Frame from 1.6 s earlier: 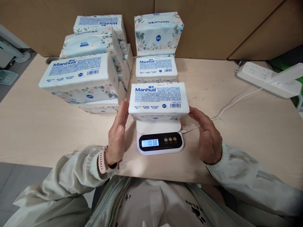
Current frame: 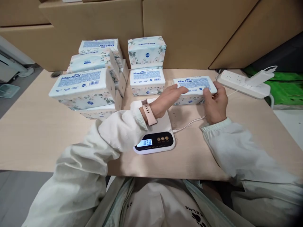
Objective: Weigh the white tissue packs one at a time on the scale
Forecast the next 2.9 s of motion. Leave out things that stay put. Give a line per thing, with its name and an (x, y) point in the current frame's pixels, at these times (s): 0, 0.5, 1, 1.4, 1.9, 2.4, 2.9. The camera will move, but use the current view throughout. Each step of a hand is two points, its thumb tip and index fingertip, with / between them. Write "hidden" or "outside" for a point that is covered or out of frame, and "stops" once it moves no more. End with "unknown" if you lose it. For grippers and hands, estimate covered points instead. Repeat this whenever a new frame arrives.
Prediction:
white Manhua tissue pack: (147, 81) (148, 89) (149, 101) (150, 107) stops

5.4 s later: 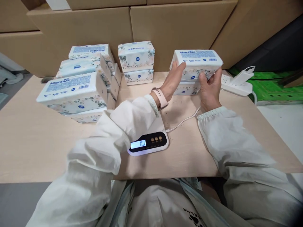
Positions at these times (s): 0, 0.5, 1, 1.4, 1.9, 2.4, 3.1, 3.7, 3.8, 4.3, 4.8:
white Manhua tissue pack: (73, 93) (73, 93) (76, 90) (138, 106) (142, 108) (142, 108) (142, 108) (142, 108) (142, 108) (142, 108) (147, 103)
right hand: (202, 75)/(210, 60) (179, 73)/(169, 79) (98, 82)/(96, 76) (161, 104)/(151, 92) (179, 115)/(173, 103) (177, 117)/(169, 107) (180, 118)/(170, 108) (187, 119)/(173, 108) (186, 120)/(173, 109) (185, 121)/(173, 109) (171, 111)/(168, 91)

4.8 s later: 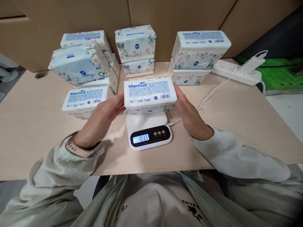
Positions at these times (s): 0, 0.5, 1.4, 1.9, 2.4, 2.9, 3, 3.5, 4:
white Manhua tissue pack: (150, 95) (195, 86) (196, 83) stops
white Manhua tissue pack: (87, 101) (87, 101) (95, 90) (209, 67) stops
left hand: (124, 93)/(138, 94) (184, 77)/(185, 85) (49, 107)/(78, 97) (98, 106)/(110, 96) (96, 108)/(111, 101) (98, 108)/(112, 103) (99, 108)/(112, 103) (101, 108)/(112, 103) (101, 108)/(113, 105)
right hand: (176, 102)/(172, 80) (212, 82)/(216, 72) (111, 73)/(107, 67) (184, 100)/(181, 84) (184, 111)/(179, 94) (183, 112)/(175, 97) (183, 112)/(175, 98) (181, 111)/(174, 98) (179, 111)/(173, 99)

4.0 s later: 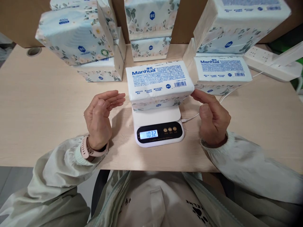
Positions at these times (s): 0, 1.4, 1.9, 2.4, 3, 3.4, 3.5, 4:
white Manhua tissue pack: (77, 36) (77, 36) (71, 37) (150, 86) (156, 89) stops
left hand: (103, 96)/(118, 94) (4, 28)/(20, 26) outside/(56, 32) (109, 116)/(113, 97) (107, 101)/(118, 95) (106, 102)/(118, 102) (106, 103)/(118, 103) (108, 105)/(121, 109)
right hand: (201, 107)/(196, 90) outside/(285, 42) unknown

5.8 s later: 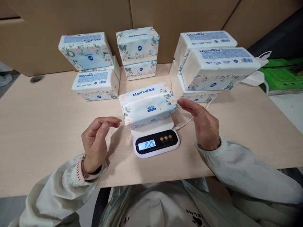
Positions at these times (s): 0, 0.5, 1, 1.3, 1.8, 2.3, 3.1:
white Manhua tissue pack: (148, 105) (142, 64) (142, 79) stops
white Manhua tissue pack: (138, 45) (138, 45) (138, 45) (135, 45) (147, 87) (140, 59) (140, 59)
left hand: (108, 121)/(116, 121) (118, 80)/(126, 68) unknown
right hand: (197, 113)/(185, 100) (174, 79)/(168, 59) (159, 61)/(159, 59) (152, 26)/(159, 37) (174, 108)/(174, 74) (191, 115)/(187, 97) (193, 112)/(181, 102)

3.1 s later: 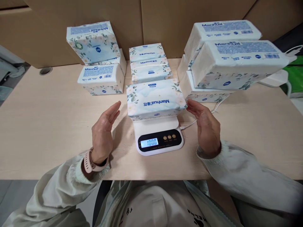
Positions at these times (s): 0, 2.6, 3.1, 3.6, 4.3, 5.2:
white Manhua tissue pack: (146, 52) (148, 32) outside (165, 95) (156, 107) (156, 107)
left hand: (108, 116)/(118, 105) (114, 37)/(133, 47) outside (116, 153)/(125, 106) (103, 126)/(115, 110) (110, 119)/(116, 108)
right hand: (201, 112)/(188, 100) (184, 31)/(159, 38) outside unknown

